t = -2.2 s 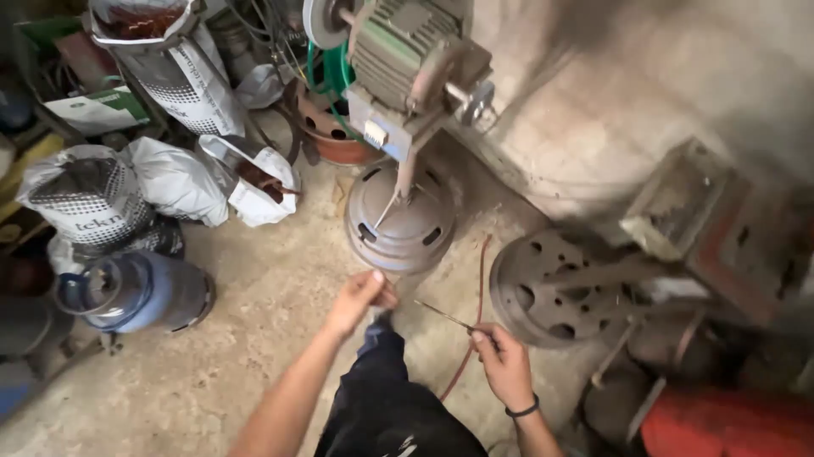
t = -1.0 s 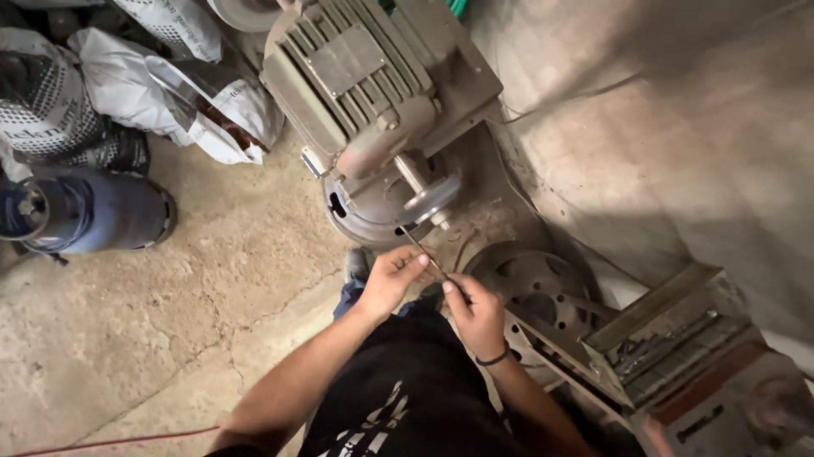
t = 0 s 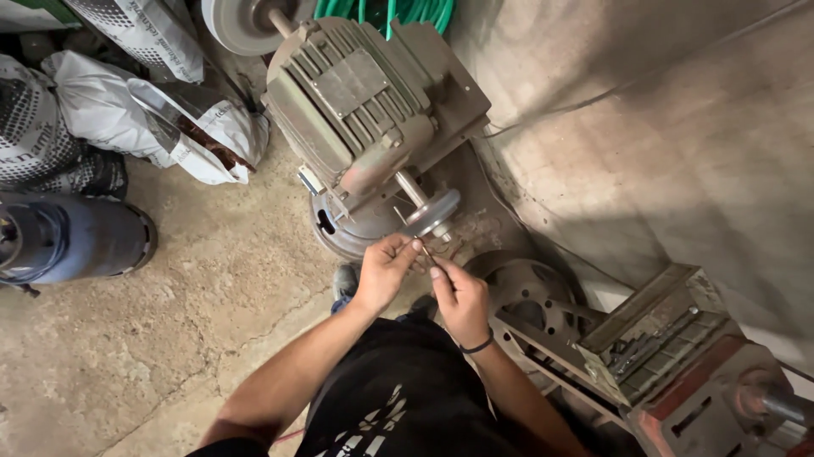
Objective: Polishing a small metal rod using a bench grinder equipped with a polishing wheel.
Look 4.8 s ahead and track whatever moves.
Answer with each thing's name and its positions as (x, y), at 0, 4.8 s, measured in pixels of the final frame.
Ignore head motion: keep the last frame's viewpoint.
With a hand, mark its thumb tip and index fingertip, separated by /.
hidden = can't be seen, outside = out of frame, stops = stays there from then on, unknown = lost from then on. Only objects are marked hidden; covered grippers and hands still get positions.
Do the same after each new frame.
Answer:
thin metal rod: (418, 241) outside
left hand: (420, 241)/(426, 249) outside

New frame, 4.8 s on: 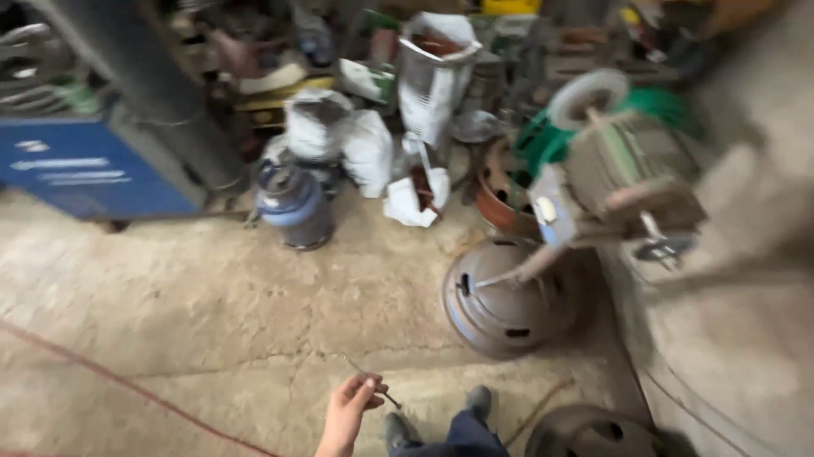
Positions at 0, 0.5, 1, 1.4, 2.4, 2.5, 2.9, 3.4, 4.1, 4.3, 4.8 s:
thin metal rod: (374, 383) (560, 366) (641, 309) (644, 284) (641, 276) (647, 283) (644, 275) (636, 278) (634, 269) (629, 263) (647, 290)
left hand: (370, 381)/(379, 381) (554, 347)/(555, 357) (647, 315)/(651, 318) (652, 292)/(661, 302) (645, 286)/(649, 295) (646, 292)/(655, 301) (642, 289)/(653, 295) (651, 287)/(655, 305) (647, 283)/(640, 301) (646, 277)/(639, 297) (665, 302)/(655, 321)

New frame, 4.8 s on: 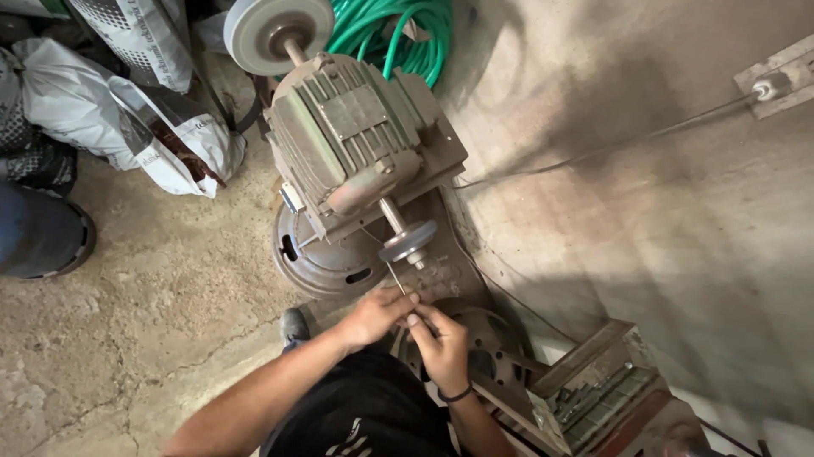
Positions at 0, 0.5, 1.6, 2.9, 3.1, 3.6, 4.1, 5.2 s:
thin metal rod: (401, 287) (391, 301) (371, 251) (375, 244) (382, 250) (378, 247) (381, 251) (389, 277)
left hand: (420, 293)/(418, 312) (374, 281)/(376, 282) (340, 225)/(338, 249) (345, 229)/(350, 236) (356, 232)/(361, 238) (353, 223)/(352, 237) (362, 232)/(359, 246) (394, 283)/(404, 284)
right hand: (412, 317)/(407, 306) (411, 318)/(408, 308) (409, 266)/(398, 272) (407, 258)/(399, 282) (418, 268)/(405, 282) (412, 269)/(399, 288) (424, 268)/(411, 282) (397, 291)/(389, 290)

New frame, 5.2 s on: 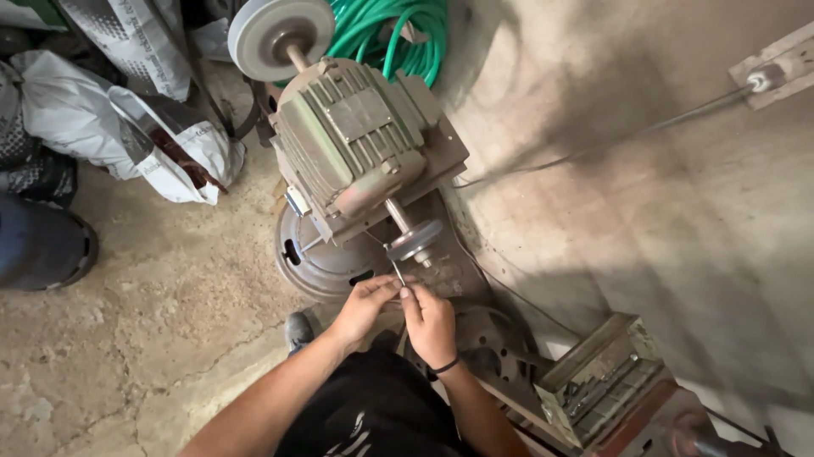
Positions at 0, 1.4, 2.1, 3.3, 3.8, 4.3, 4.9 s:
left hand: (404, 282)/(414, 283) (409, 263)/(416, 271) (406, 266)/(416, 273) (409, 293)/(407, 309) (409, 289)/(423, 288) (413, 283)/(413, 299) (407, 290)/(419, 292)
right hand: (407, 289)/(400, 288) (402, 277)/(396, 270) (408, 285)/(397, 274) (410, 311)/(409, 301) (414, 313)/(404, 306) (410, 311)/(395, 316) (410, 313)/(396, 315)

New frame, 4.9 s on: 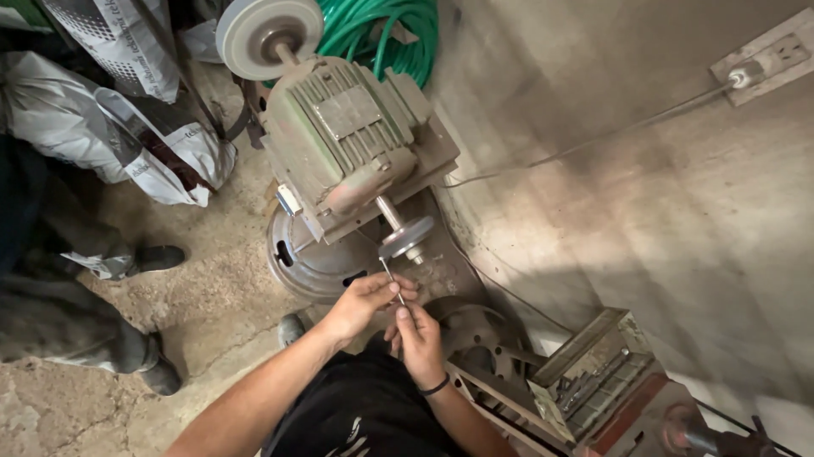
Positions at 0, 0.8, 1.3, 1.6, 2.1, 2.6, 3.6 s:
left hand: (398, 286)/(410, 288) (404, 283)/(387, 299) (383, 274)/(396, 272) (389, 276)/(394, 272) (387, 276)/(388, 276) (389, 272)/(386, 274) (387, 283)/(385, 274)
right hand: (402, 309)/(388, 311) (396, 308)/(377, 324) (393, 311)/(377, 326) (397, 308)/(383, 320) (398, 306)/(384, 322) (399, 303)/(384, 315) (375, 305)/(370, 312)

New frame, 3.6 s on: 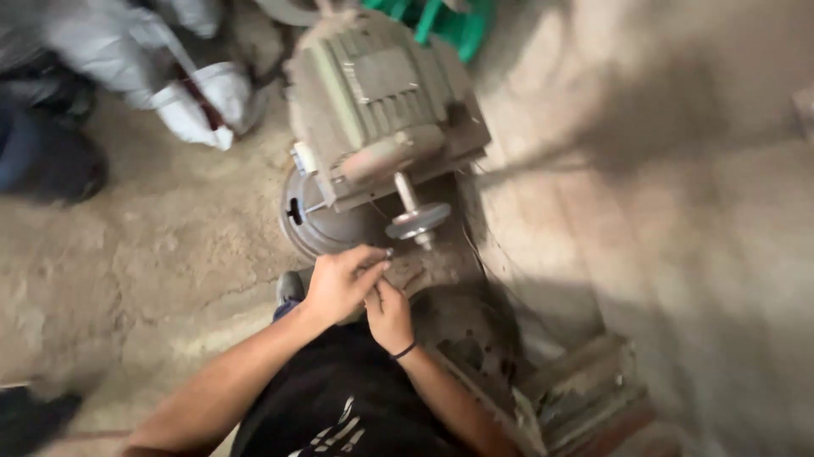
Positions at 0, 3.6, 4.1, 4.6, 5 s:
thin metal rod: (380, 269) outside outside outside outside
left hand: (385, 263)/(385, 253) outside outside outside outside

